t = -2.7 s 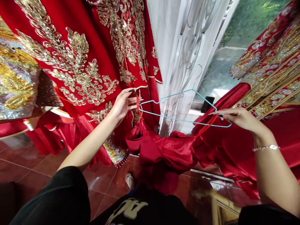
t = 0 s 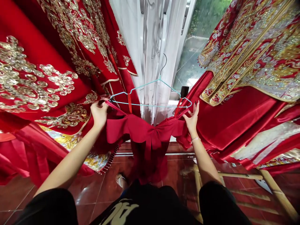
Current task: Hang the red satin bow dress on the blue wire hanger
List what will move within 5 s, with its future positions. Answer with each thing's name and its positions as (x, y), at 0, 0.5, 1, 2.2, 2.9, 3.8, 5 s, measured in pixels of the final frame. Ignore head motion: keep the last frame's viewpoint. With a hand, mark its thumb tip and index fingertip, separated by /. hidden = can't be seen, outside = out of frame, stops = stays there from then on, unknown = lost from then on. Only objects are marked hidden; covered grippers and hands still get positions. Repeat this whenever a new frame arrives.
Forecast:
red satin bow dress: (150, 139) (150, 135) (153, 138) (150, 138) (147, 133) (156, 137) (150, 135)
left hand: (110, 100)/(109, 102) (125, 94)/(122, 88) (135, 102)/(134, 99) unknown
right hand: (182, 115)/(198, 102) (199, 108)/(224, 96) unknown

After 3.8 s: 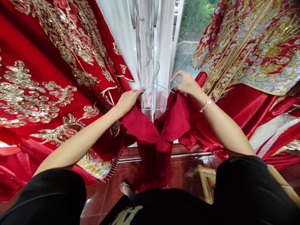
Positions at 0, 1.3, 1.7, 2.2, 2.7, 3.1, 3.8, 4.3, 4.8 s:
red satin bow dress: (157, 139) (151, 137) (151, 137) (151, 137) (152, 136) (150, 135) (151, 134) (152, 136) (153, 134)

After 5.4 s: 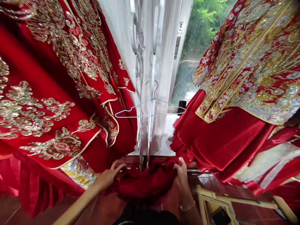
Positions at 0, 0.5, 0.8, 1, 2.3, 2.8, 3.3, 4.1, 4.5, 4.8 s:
red satin bow dress: (148, 181) (149, 192) (149, 187) (146, 185) (148, 183) (141, 175) (139, 180) (146, 182) (146, 177) (143, 178)
left hand: (110, 177)/(124, 166) (112, 195)/(118, 193) (125, 175)/(127, 174) (124, 170)/(127, 168) (131, 196)/(134, 190) unknown
right hand: (175, 165)/(178, 164) (175, 174)/(178, 173) (172, 172)/(175, 169) (169, 171)/(172, 168) (158, 170)/(162, 166) (160, 161)/(166, 156) (159, 162)/(165, 158) (163, 166)/(169, 161) (159, 165)/(166, 160) (159, 164)/(166, 159)

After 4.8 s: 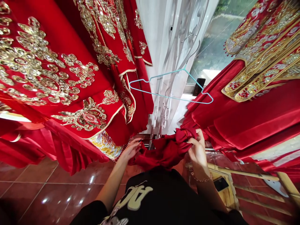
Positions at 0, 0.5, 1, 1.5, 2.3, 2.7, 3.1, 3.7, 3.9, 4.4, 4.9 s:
red satin bow dress: (164, 151) (163, 153) (161, 155) (161, 146) (163, 135) (156, 144) (160, 152) (175, 143) (176, 140) (170, 140) (161, 142)
blue wire hanger: (177, 84) (177, 84) (177, 84) (177, 84) (177, 84) (177, 84) (177, 84) (177, 84) (177, 84) (177, 86) (188, 88)
left hand: (139, 140)/(142, 142) (154, 141)/(155, 137) (164, 148)/(159, 148) (156, 144)/(153, 144) (164, 137)/(161, 138) (163, 148)/(163, 142) (149, 151)/(153, 145) (133, 157)/(132, 150) (131, 152)/(129, 142) (125, 142)/(122, 134) (116, 99)/(113, 98)
right hand: (187, 140)/(194, 136) (179, 143)/(186, 139) (174, 147)/(179, 142) (180, 121)/(180, 120) (182, 110)/(182, 110) (162, 150)/(158, 147) (170, 147)/(166, 148) (216, 111)/(212, 103) (217, 101)/(216, 93) (200, 100)/(198, 98) (224, 95)/(217, 95)

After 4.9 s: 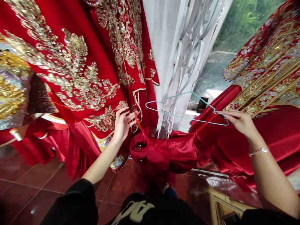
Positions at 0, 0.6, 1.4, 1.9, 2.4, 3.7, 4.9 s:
red satin bow dress: (162, 153) (160, 152) (162, 150) (164, 151) (163, 153) (165, 146) (168, 140)
blue wire hanger: (188, 106) (186, 108) (182, 105) stops
left hand: (128, 111)/(126, 110) (150, 87)/(151, 90) (150, 142)/(146, 145) (139, 134)/(144, 129) (140, 121)/(136, 118) unknown
right hand: (222, 115)/(216, 114) (219, 118)/(215, 117) (204, 132)/(203, 127) (198, 145)/(196, 145) (203, 143)/(203, 140) (218, 147)/(238, 144) (231, 130)/(253, 122)

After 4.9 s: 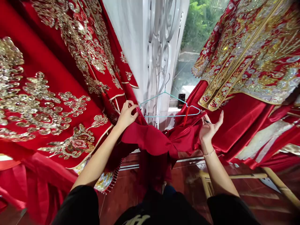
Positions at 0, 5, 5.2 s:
red satin bow dress: (157, 142) (155, 147) (155, 149)
left hand: (137, 112)/(140, 108) (134, 149)/(133, 148) (133, 162)/(135, 161)
right hand: (208, 120)/(221, 110) (182, 141)/(183, 139) (185, 146)/(187, 145)

